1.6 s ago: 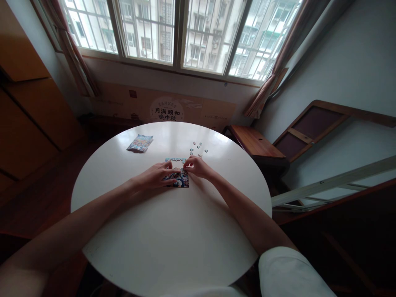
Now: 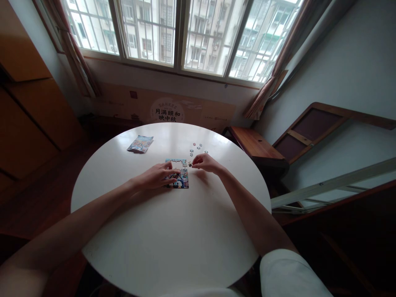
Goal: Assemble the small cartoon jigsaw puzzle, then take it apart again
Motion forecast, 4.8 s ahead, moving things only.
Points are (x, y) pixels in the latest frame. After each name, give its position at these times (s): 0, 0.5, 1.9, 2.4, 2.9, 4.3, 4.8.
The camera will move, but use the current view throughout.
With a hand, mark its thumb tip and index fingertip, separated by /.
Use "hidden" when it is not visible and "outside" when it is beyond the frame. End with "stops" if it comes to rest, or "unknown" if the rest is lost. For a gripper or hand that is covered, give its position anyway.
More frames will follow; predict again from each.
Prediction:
left hand: (175, 180)/(181, 173) (175, 179)/(181, 173) (175, 180)/(181, 173) (175, 180)/(181, 173) (173, 176)/(179, 169) (170, 174)/(172, 171) (168, 171)/(156, 176)
right hand: (192, 168)/(193, 167) (187, 167)/(185, 166) (190, 165)/(183, 167) (191, 164)/(184, 167) (213, 154)/(207, 153) (208, 158)/(203, 159) (201, 158)/(199, 159)

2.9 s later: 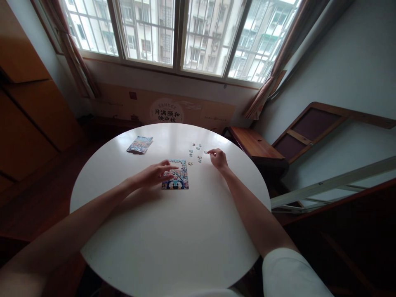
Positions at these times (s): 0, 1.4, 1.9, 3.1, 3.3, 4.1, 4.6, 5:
left hand: (173, 176)/(178, 169) (169, 175)/(171, 171) (167, 172)/(156, 176) (168, 176)/(155, 179) stops
right hand: (213, 154)/(206, 153) (207, 159)/(203, 159) (200, 159)/(198, 159) (203, 158)/(202, 155) (199, 160)/(199, 156) (196, 161)/(192, 161) (200, 158)/(197, 158) (199, 159)/(198, 159)

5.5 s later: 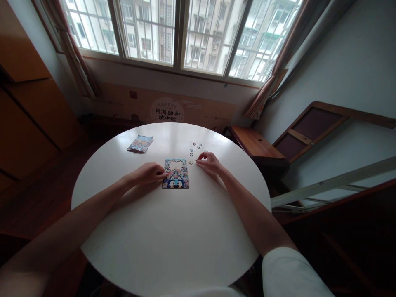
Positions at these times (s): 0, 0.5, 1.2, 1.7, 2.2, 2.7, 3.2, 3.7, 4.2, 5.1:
small jigsaw piece: (197, 161) (173, 162) (170, 165) (172, 162) (179, 165) (180, 166) (180, 165) stops
right hand: (196, 162)/(198, 160) (174, 163)/(172, 162) (172, 166)/(169, 165) (172, 163)/(171, 163) (179, 166)/(178, 165) (179, 167)/(179, 166) (180, 166)/(179, 165) (182, 165)/(180, 164) stops

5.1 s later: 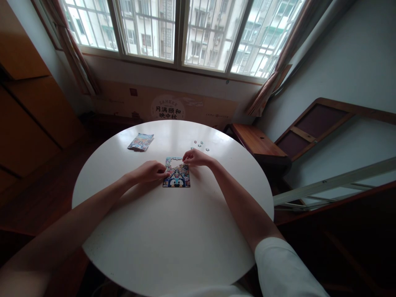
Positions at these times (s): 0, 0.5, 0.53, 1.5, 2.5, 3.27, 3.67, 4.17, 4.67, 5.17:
right hand: (185, 163)/(183, 163) (182, 166)/(184, 165) (182, 166)/(184, 164) (197, 156)/(197, 156) (191, 159)/(191, 156) (210, 147)/(210, 147) (206, 150)/(205, 150) (208, 157)/(210, 152) (211, 157)/(211, 152) (201, 157)/(200, 152)

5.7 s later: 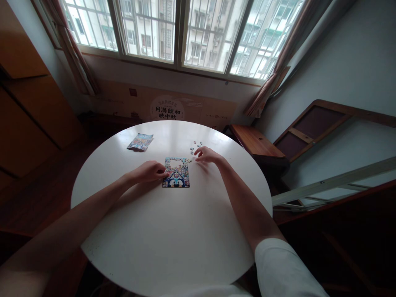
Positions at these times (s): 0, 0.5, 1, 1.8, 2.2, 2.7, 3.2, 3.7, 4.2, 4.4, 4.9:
small jigsaw piece: (195, 142) (195, 142) (195, 142) (195, 142) (194, 143) (194, 147) (195, 150) (195, 148) (175, 161) (175, 163) (176, 164)
right hand: (196, 161)/(194, 157) (191, 163)/(190, 160) (191, 163)/(191, 161) (199, 146)/(197, 143) (194, 146)/(194, 147) (194, 149)/(194, 147) (194, 152)/(196, 150) (195, 151)/(195, 149) (177, 163)/(174, 162) (177, 164)/(175, 163) (178, 166)/(176, 165)

